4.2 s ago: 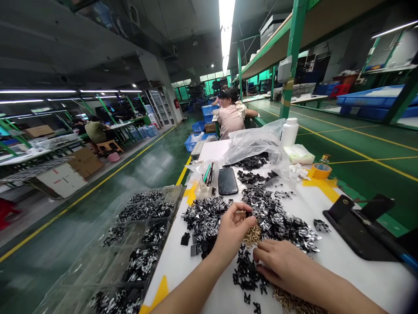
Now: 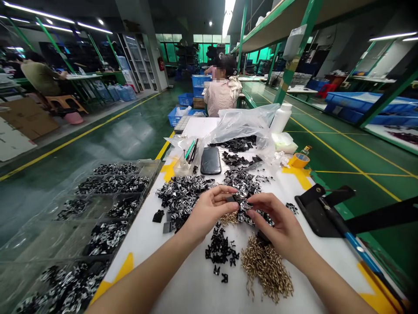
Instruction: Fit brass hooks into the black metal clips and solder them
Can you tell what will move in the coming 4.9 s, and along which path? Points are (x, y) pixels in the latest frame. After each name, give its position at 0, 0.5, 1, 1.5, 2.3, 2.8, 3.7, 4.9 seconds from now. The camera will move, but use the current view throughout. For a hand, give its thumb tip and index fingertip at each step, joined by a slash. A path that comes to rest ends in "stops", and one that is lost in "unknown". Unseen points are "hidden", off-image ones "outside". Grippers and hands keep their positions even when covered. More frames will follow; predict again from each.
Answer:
black square clip housing: (236, 198) (232, 198) (241, 204) (241, 204) (238, 199) (238, 201) (240, 206) (242, 202)
left hand: (240, 205)/(237, 193) (239, 201)/(239, 197) (246, 210)/(250, 200) (247, 212)/(246, 195) (240, 208)/(242, 191) (242, 208)/(242, 194) (241, 215)/(243, 202) (238, 200)/(238, 192)
right hand: (253, 214)/(249, 203) (252, 213)/(248, 209) (251, 212)/(249, 212) (253, 211)/(246, 208) (249, 211)/(246, 206) (250, 212)/(244, 206) (254, 215)/(244, 208) (251, 209)/(243, 201)

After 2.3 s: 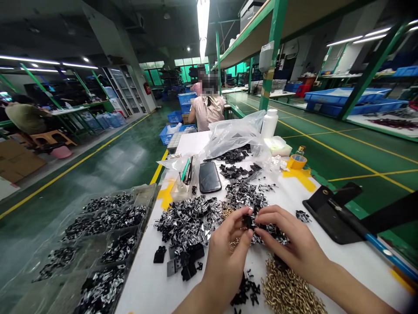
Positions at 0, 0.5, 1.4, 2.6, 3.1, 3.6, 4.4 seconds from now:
black square clip housing: (248, 221) (249, 224) (252, 230) (253, 224) (255, 226) (254, 228) (251, 231)
left hand: (254, 232)/(251, 210) (255, 232)/(252, 214) (256, 241)/(256, 225) (250, 224)/(247, 213) (252, 226)/(248, 215) (253, 237)/(255, 222) (252, 236)/(249, 223)
right hand: (263, 234)/(259, 228) (265, 235)/(257, 229) (271, 239)/(258, 233) (266, 231)/(255, 224) (268, 234)/(259, 229) (266, 232)/(255, 226) (265, 233)/(257, 228)

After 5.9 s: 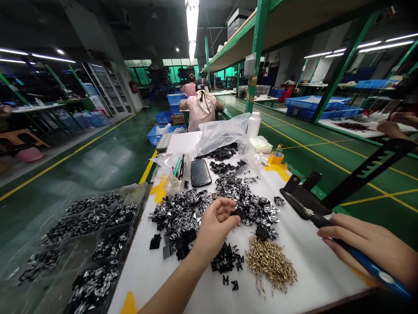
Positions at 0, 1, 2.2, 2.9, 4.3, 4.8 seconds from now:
blue-handled soldering iron: (349, 247) (325, 260) (328, 264) (325, 264) (327, 265) (334, 271)
black square clip housing: (237, 214) (242, 224) (242, 222) (243, 222) (245, 224) (245, 225)
left hand: (240, 217)/(236, 208) (243, 229)/(243, 223) (245, 226)/(245, 217) (245, 227)/(246, 215) (250, 233)/(246, 218) (247, 232)/(246, 217)
right hand: (324, 243)/(317, 237) (315, 262)/(299, 269) (313, 264)/(300, 269) (312, 265)/(298, 271) (313, 268)/(305, 275) (324, 276)/(312, 277)

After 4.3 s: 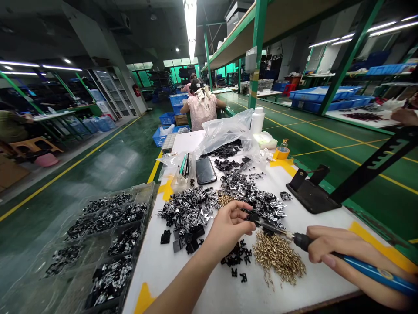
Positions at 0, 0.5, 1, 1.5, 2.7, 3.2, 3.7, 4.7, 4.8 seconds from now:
blue-handled soldering iron: (336, 255) (342, 261) (340, 262) (342, 262) hidden (328, 210) (330, 208) (337, 204) (337, 204)
black square clip housing: (251, 218) (252, 219) (252, 219) (253, 220) (242, 211) (233, 202) (236, 206) (244, 205) (235, 202)
left hand: (256, 226)/(253, 212) (253, 225)/(252, 211) (254, 225)/(252, 211) (253, 224)/(252, 211) (244, 213)/(245, 207) (239, 203)/(234, 196) (237, 213)/(243, 206) (244, 213)/(244, 199) (239, 208)/(239, 197)
right hand: (321, 258)/(313, 265) (333, 266)/(320, 268) (327, 264)/(314, 271) (330, 266)/(321, 274) unknown

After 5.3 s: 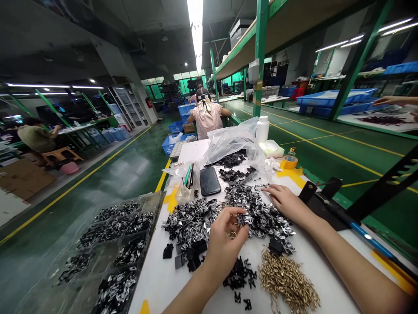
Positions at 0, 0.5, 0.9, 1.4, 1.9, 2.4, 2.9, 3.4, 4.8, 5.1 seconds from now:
black square clip housing: (243, 219) (247, 222) (247, 223) (250, 223) (252, 226) (250, 220) (248, 217) (249, 217) (250, 222) (250, 223)
small black metal clip: hidden hidden (269, 197) (251, 210) (250, 221) (248, 217) (248, 215) (249, 217) (250, 221) (250, 222)
left hand: (246, 226)/(247, 215) (250, 228)/(251, 218) (252, 230)/(252, 219) (256, 235)/(252, 213) (259, 237)/(255, 218) (254, 228)/(250, 213) (251, 225)/(247, 210) (249, 225)/(247, 209) (252, 232)/(252, 216) (251, 232)/(252, 217)
right hand: (271, 195)/(263, 190) (271, 194)/(265, 188) (270, 197)/(269, 197) (264, 218)/(254, 213) (262, 228)/(250, 225) (261, 225)/(251, 217) (259, 224)/(253, 215) (261, 225)/(253, 219) (262, 229)/(256, 225) (261, 230)/(255, 225)

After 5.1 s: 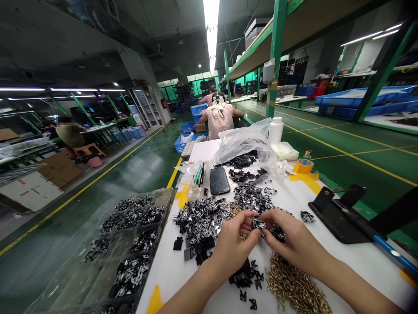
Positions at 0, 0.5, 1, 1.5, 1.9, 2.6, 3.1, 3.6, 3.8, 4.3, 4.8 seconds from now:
right hand: (270, 231)/(263, 225) (269, 230)/(262, 225) (269, 231)/(262, 226) (267, 231)/(261, 226) (268, 232)/(262, 227) (266, 228)/(257, 215) (269, 226)/(258, 214) (268, 226)/(256, 213) (268, 227)/(256, 214) (269, 228)/(256, 216) (268, 229)/(254, 218)

